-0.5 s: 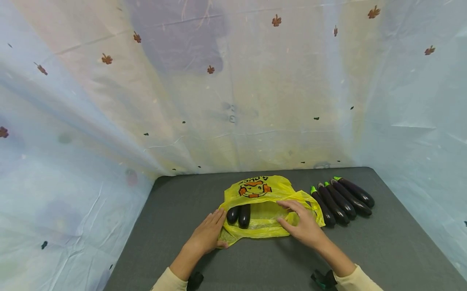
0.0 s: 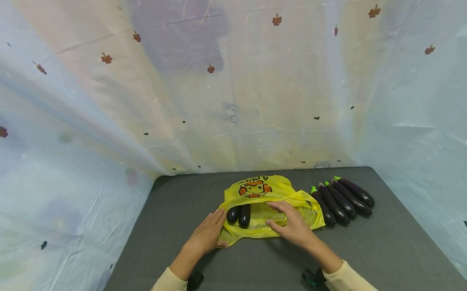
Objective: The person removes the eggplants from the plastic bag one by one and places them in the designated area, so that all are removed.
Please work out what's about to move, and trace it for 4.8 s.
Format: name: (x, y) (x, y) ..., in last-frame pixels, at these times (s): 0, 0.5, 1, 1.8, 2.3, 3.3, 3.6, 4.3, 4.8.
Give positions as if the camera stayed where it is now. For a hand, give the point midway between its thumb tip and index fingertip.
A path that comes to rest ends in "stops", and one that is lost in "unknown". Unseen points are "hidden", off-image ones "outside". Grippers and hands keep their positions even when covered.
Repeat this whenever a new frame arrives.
dark purple eggplant: (244, 214) (244, 214) (244, 214) (244, 214) (245, 213) (251, 215) (256, 214) (267, 213) (276, 216)
right hand: (263, 214) (253, 214) (246, 213) (241, 211) (240, 215) (249, 218) (256, 218) (270, 219) (281, 221)

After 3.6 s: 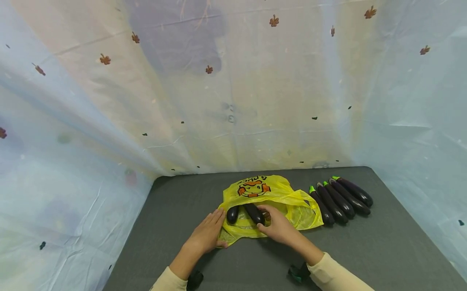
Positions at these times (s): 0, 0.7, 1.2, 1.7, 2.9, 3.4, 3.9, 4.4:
dark purple eggplant: (255, 213) (266, 213) (275, 215) (283, 216) (300, 207) (316, 196) (330, 188) (347, 183)
right hand: (254, 217) (268, 219) (280, 221) (291, 221) (314, 214) (328, 205) (341, 198) (355, 191)

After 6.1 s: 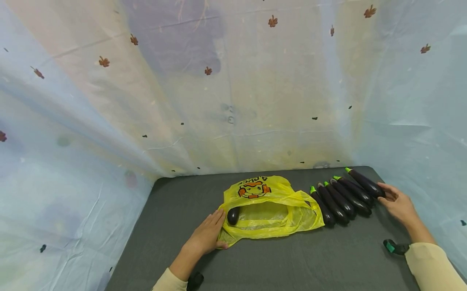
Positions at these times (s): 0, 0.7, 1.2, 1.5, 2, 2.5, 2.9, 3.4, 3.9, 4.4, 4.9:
right hand: (377, 189) (377, 192) (376, 194) (376, 194) (379, 196) (376, 194) (360, 192) (335, 193) (313, 200) (290, 208) (267, 216)

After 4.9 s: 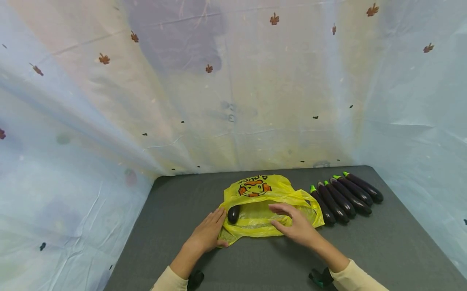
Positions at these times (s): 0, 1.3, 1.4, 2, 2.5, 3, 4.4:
dark purple eggplant: (234, 213) (234, 213) (234, 213) (234, 213) (234, 212) (234, 212) (250, 211)
right hand: (267, 215) (238, 218) (237, 218) (233, 218) (231, 220) (231, 221) (250, 216)

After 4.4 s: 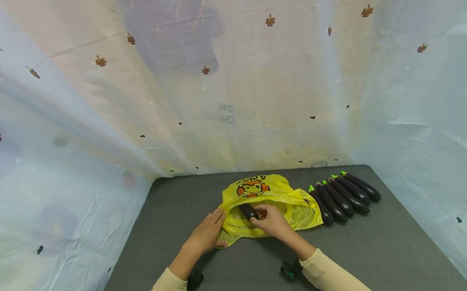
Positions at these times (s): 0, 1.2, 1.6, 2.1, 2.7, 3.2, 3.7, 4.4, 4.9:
dark purple eggplant: (248, 212) (272, 211) (280, 214) (294, 211) (318, 196) (335, 189) (350, 180) (364, 176) (375, 176)
right hand: (249, 217) (279, 216) (291, 219) (308, 218) (332, 205) (347, 197) (359, 190) (373, 183) (386, 185)

